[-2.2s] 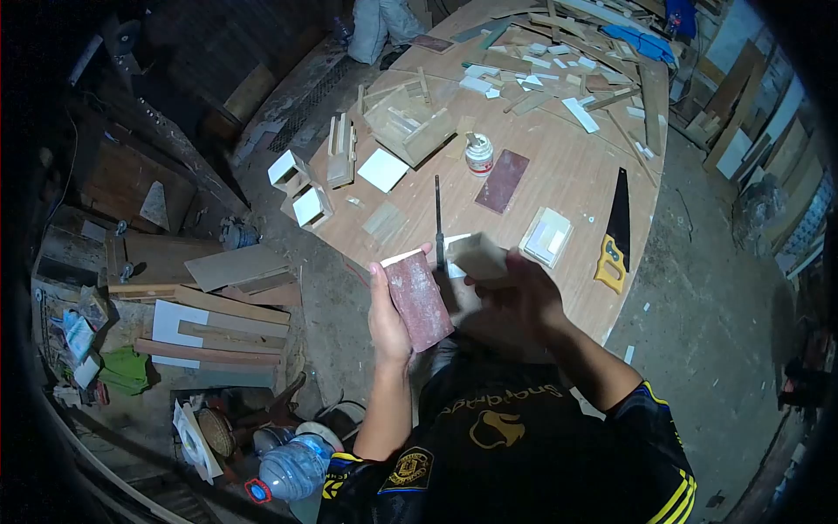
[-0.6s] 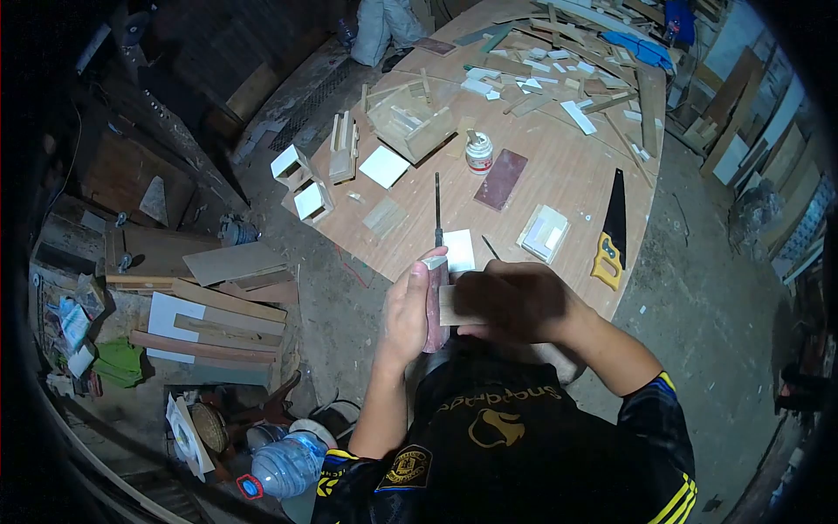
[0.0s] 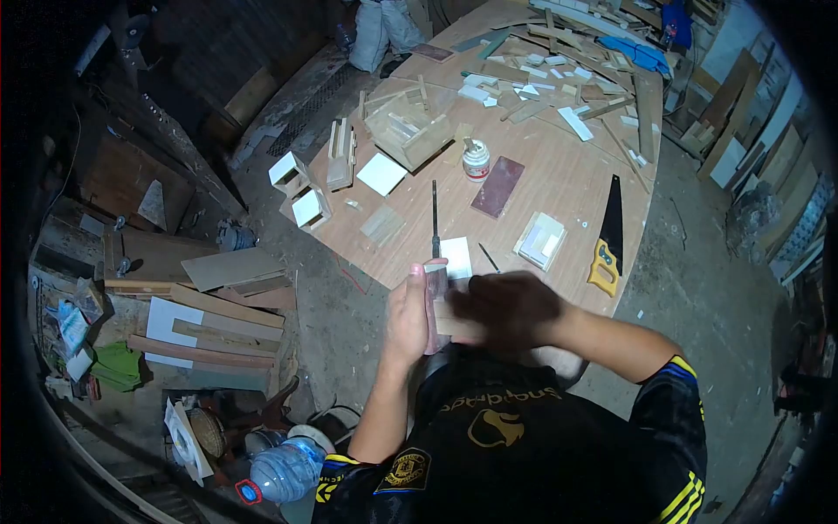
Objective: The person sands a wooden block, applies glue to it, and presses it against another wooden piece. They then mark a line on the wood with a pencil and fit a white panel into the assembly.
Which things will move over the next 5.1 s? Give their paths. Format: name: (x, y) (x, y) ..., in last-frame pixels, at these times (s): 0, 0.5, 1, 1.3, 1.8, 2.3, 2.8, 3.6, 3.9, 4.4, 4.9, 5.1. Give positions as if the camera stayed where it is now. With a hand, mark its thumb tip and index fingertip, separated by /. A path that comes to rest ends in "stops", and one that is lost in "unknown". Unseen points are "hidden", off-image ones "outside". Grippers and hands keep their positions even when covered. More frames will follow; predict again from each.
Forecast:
red sandpaper sanding block: (435, 307) (431, 287) (431, 286) (430, 290) (408, 280) (422, 292) (430, 281) (416, 284) (427, 283) (432, 288) (429, 275) (423, 254)
small wooden block: (461, 318) (458, 286) (456, 297) (454, 293) (457, 307) (481, 284) (476, 266) (496, 265) (479, 270) (462, 285) stops
left hand: (415, 264)/(443, 262) (408, 244)/(439, 245) (411, 247)/(435, 249) (406, 246)/(445, 252) (368, 247)/(411, 230) (412, 268)/(441, 246) (394, 246)/(428, 230) (365, 243)/(428, 229) (378, 243)/(430, 230) (410, 247)/(442, 249) (414, 245)/(423, 235) (411, 238)/(420, 231)
right hand: (466, 324)/(458, 300) (473, 268)/(454, 271) (463, 292)/(457, 266) (463, 305)/(455, 277) (467, 329)/(451, 273) (482, 314)/(485, 255) (471, 298)/(476, 242) (517, 258)/(500, 249) (523, 246)/(476, 260) (476, 301)/(469, 267) (470, 288)/(454, 257) (475, 296)/(461, 264)

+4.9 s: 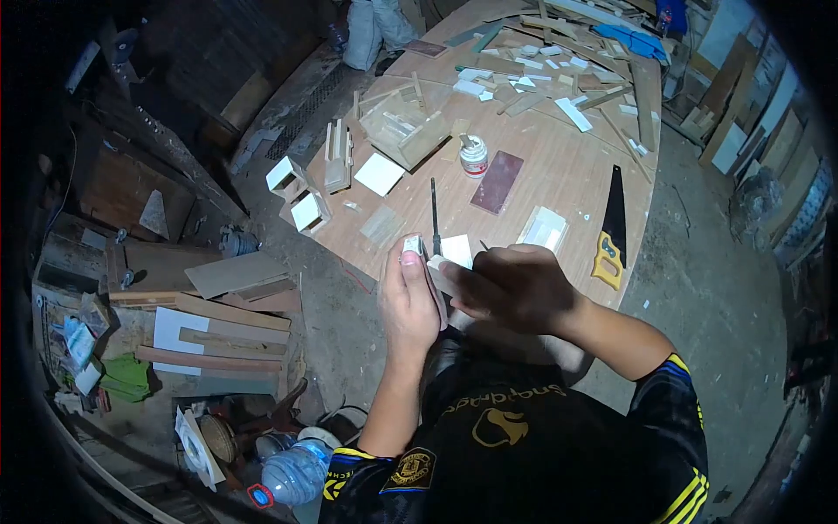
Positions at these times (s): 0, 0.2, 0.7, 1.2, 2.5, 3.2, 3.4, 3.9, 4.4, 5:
red sandpaper sanding block: (426, 280) (419, 259) (424, 286) (430, 285) (441, 289) (445, 299) (437, 293) (431, 288) (442, 297) (433, 303)
small wooden block: (458, 283) (459, 289) (460, 273) (472, 287) (481, 282) (496, 261) (505, 257) (473, 295) (483, 273) (482, 265)
left hand: (408, 252)/(419, 240) (405, 245)/(415, 235) (373, 245)/(435, 233) (383, 239)/(446, 235) (388, 245)/(451, 235) (404, 250)/(458, 250) (390, 248)/(446, 241) (382, 248)/(438, 228) (401, 249)/(461, 249) (397, 253)/(444, 250)
right hand: (467, 293)/(449, 264) (471, 302)/(455, 271) (477, 299)/(454, 267) (480, 321)/(466, 283) (490, 300)/(481, 263) (498, 276)/(502, 245) (504, 276)/(502, 248) (484, 305)/(476, 287) (478, 318)/(460, 285) (484, 292)/(480, 254)

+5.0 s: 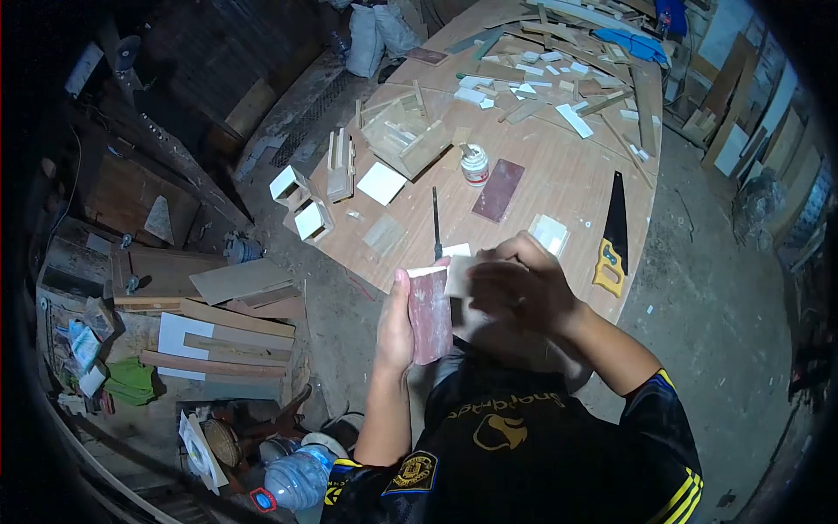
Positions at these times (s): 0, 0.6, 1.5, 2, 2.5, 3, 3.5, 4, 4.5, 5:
red sandpaper sanding block: (429, 314) (444, 297) (449, 294) (437, 295) (415, 296) (391, 262) (421, 236) (408, 242) (396, 280) (407, 271)
small wooden block: (477, 278) (473, 306) (478, 290) (460, 308) (437, 320) (470, 216) (439, 243) (476, 198) (488, 261) (487, 262)
left hand: (394, 266)/(441, 262) (415, 253)/(456, 255) (420, 247)/(462, 253) (407, 249)/(454, 252) (380, 249)/(427, 250) (350, 221)/(397, 214) (388, 182)/(437, 196) (385, 192)/(426, 210) (414, 261)/(412, 257) (455, 272)/(450, 238)
right hand: (479, 304)/(475, 267) (481, 324)/(471, 293) (479, 311)/(481, 288) (460, 321)/(455, 301) (439, 330)/(442, 313) (500, 195)/(452, 205) (430, 270)/(429, 247) (465, 216)/(465, 185) (508, 255)/(482, 257) (498, 257)/(486, 257)

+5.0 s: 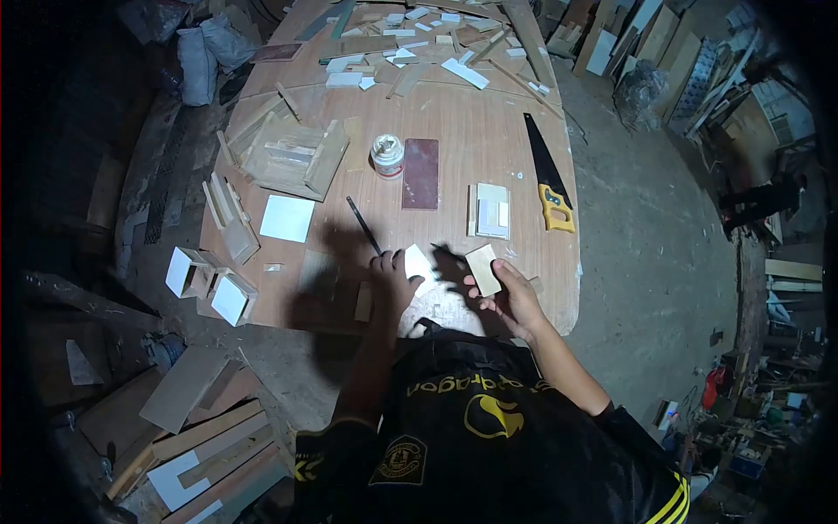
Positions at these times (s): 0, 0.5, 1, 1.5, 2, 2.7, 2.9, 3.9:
small wooden block: (484, 270) (510, 274) (512, 262) (500, 262) (540, 276) (565, 328) (574, 339) (596, 357)
white-faced wooden panel: (419, 267) (430, 268) (442, 276) (486, 293) (515, 295) (547, 342) (544, 345) (579, 358)
left hand: (421, 281)/(400, 248) (431, 271)/(422, 259) (415, 285)/(411, 272) (458, 282)/(438, 265) (509, 275)/(489, 260) (577, 356)/(534, 294) (579, 364)/(550, 303) (604, 380)/(580, 319)
right hand: (497, 261)/(479, 263) (524, 267)/(505, 266) (527, 253)/(507, 254) (513, 262)/(491, 260) (539, 295)/(531, 267) (569, 338)/(580, 321) (582, 351)/(586, 341) (600, 362)/(616, 325)

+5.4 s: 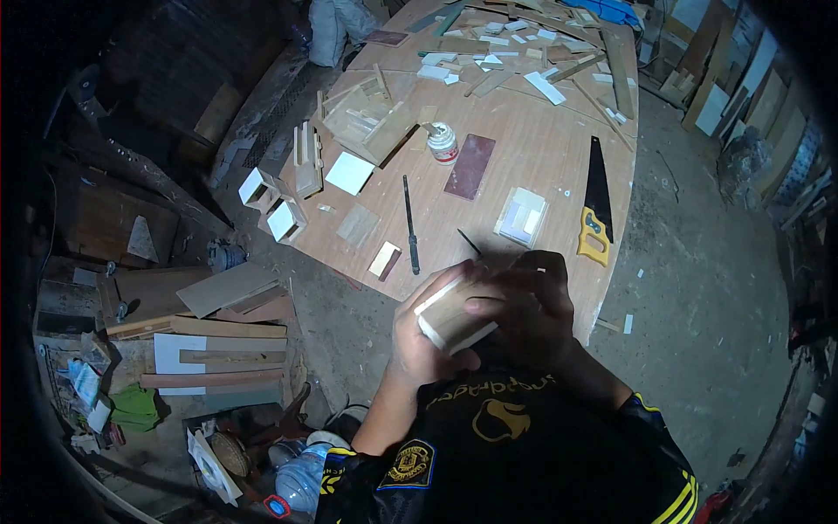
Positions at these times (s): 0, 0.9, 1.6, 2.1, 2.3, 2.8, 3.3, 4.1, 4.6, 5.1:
small wooden block: (458, 313) (473, 318) (512, 291) (492, 271) (485, 276) (492, 278) (482, 291) (410, 334) (370, 291) (355, 272)
white-faced wooden panel: (436, 305) (441, 315) (467, 304) (426, 312) (425, 319) (417, 331) (404, 331) (371, 322) (330, 277) (320, 252)
left hand: (490, 357)/(462, 266) (482, 331)/(473, 265) (460, 301)/(475, 282) (409, 303)/(423, 260) (408, 308)/(422, 265) (351, 311)/(419, 272) (323, 307)/(403, 267) (314, 385)/(402, 278) (342, 347)/(353, 241) (310, 328)/(323, 224)
right hand: (476, 327)/(473, 297) (488, 332)/(481, 305) (510, 318)/(519, 276) (519, 270)/(482, 264) (510, 275)/(479, 267) (513, 285)/(489, 272) (490, 313)/(501, 276) (426, 336)/(417, 325) (385, 305)/(368, 287) (361, 282)/(342, 270)

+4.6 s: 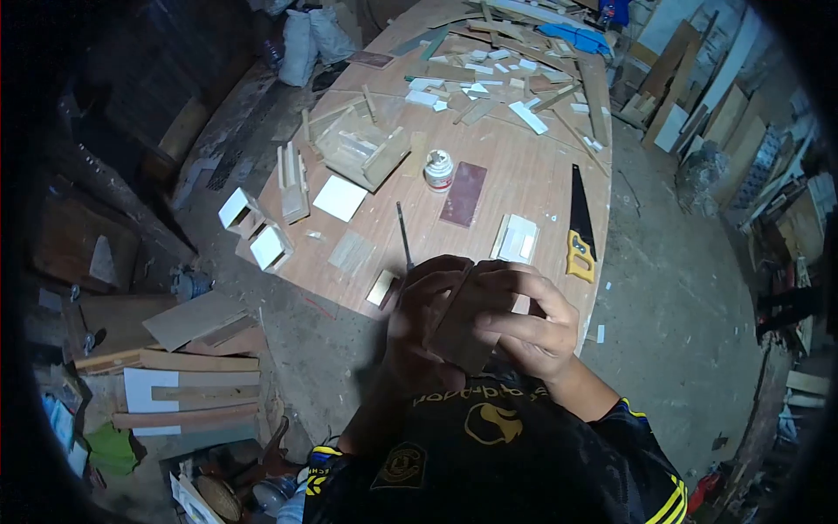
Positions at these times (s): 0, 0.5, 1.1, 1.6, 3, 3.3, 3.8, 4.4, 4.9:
small wooden block: (473, 322) (462, 305) (451, 313) hidden (470, 304) (479, 302) (485, 300) (469, 321) (450, 349)
white-faced wooden panel: (443, 312) (429, 287) (421, 288) (414, 289) (430, 285) (438, 283) (447, 284) (437, 304) (416, 330)
left hand: (469, 381)/(460, 275) (418, 368)/(436, 256) unknown
right hand: (484, 334)/(476, 319) (462, 315)/(456, 304) (451, 318)/(443, 311) unknown

